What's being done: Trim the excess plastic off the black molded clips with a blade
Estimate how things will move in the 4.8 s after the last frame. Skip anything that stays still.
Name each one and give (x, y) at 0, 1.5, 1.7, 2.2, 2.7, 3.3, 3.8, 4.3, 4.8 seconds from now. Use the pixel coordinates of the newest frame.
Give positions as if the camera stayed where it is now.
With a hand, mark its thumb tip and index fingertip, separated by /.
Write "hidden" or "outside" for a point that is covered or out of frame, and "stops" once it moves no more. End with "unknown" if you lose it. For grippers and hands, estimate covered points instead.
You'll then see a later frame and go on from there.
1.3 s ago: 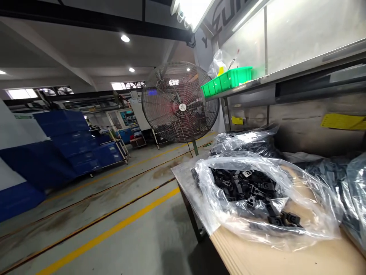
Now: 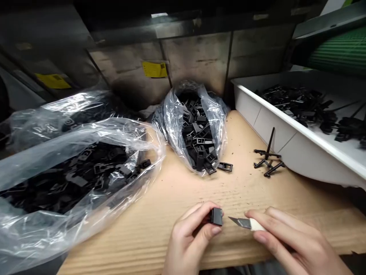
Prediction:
small trimming knife: (250, 224) (238, 225) (243, 221) (255, 211) (264, 238) (256, 246) (272, 240) (255, 239) (256, 249)
black molded plastic clip: (215, 216) (221, 223) (216, 211) (228, 252) (231, 238) (235, 250) (234, 232) (236, 236) (238, 241)
left hand: (220, 223)/(222, 215) (223, 230)/(229, 221) (219, 221)/(221, 205) outside/(239, 262) (223, 228)/(238, 224) (226, 229)/(243, 238) (240, 237)/(246, 233) (236, 240)/(248, 239) (238, 243)/(250, 248)
right hand: (257, 234)/(242, 223) (245, 229)/(241, 247) (239, 274)/outside (244, 220)/(236, 213) (249, 245)/(240, 224) (240, 251)/(230, 232) (277, 254)/(264, 237) (263, 248)/(247, 237) (263, 261)/(252, 263)

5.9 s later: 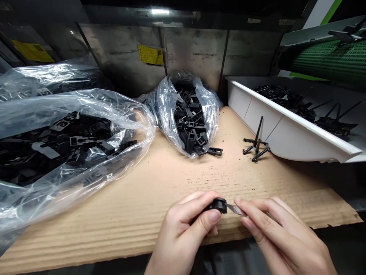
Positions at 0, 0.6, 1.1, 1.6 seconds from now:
small trimming knife: (238, 211) (256, 217) (243, 215) (245, 220)
black molded plastic clip: (218, 205) (222, 214) (225, 219) (230, 226)
left hand: (221, 211)/(229, 214) (218, 216)/(234, 211) (216, 221)/(237, 218) (219, 221)/(243, 224)
right hand: (248, 227)/(234, 204) (264, 224)/(249, 217) (254, 222)/(246, 234) (248, 227)/(252, 252)

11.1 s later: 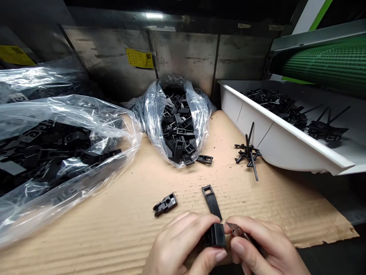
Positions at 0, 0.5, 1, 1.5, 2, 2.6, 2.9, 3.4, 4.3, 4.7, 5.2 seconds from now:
small trimming knife: hidden hidden (234, 228) (232, 245) (222, 225) (221, 227) (221, 233) (224, 230) (227, 234) (228, 234) (230, 235)
black molded plastic clip: hidden hidden (208, 223) (207, 223) (209, 227) (211, 230) stops

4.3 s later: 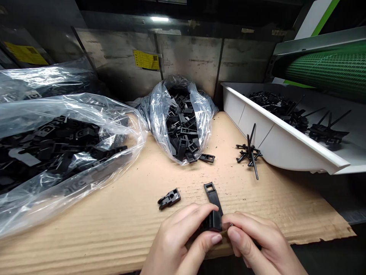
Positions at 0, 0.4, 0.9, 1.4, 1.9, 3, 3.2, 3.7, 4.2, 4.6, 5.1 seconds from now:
small trimming knife: (228, 226) (229, 227) (231, 227) (237, 228) (237, 229) (238, 231) (238, 231) (238, 231) (238, 232) (236, 233) (236, 234)
left hand: (217, 232)/(222, 214) (217, 233)/(222, 215) (216, 230)/(224, 214) (217, 231)/(226, 216) (214, 231)/(222, 213) (216, 235)/(220, 211) (215, 235)/(221, 210) (214, 233)/(219, 208) (213, 229)/(217, 204) (212, 228)/(217, 208) (211, 230)/(217, 214)
right hand: (228, 231)/(218, 238) (229, 231)/(216, 237) (230, 233)/(214, 223) (231, 232)/(218, 213) (233, 236)/(218, 214) (232, 237)/(220, 213) (232, 238)/(221, 214) (233, 238)/(220, 215) (233, 241)/(219, 217) stops

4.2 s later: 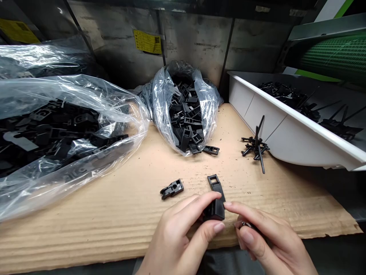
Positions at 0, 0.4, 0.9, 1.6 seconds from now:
small trimming knife: (244, 225) (242, 226) (242, 227) (239, 216)
left hand: (217, 221)/(222, 196) (216, 220)/(222, 200) (215, 221)/(221, 206) (219, 219)/(224, 205)
right hand: (238, 233)/(225, 209) (240, 233)/(226, 213) (240, 233)/(226, 210) (242, 221)/(228, 219)

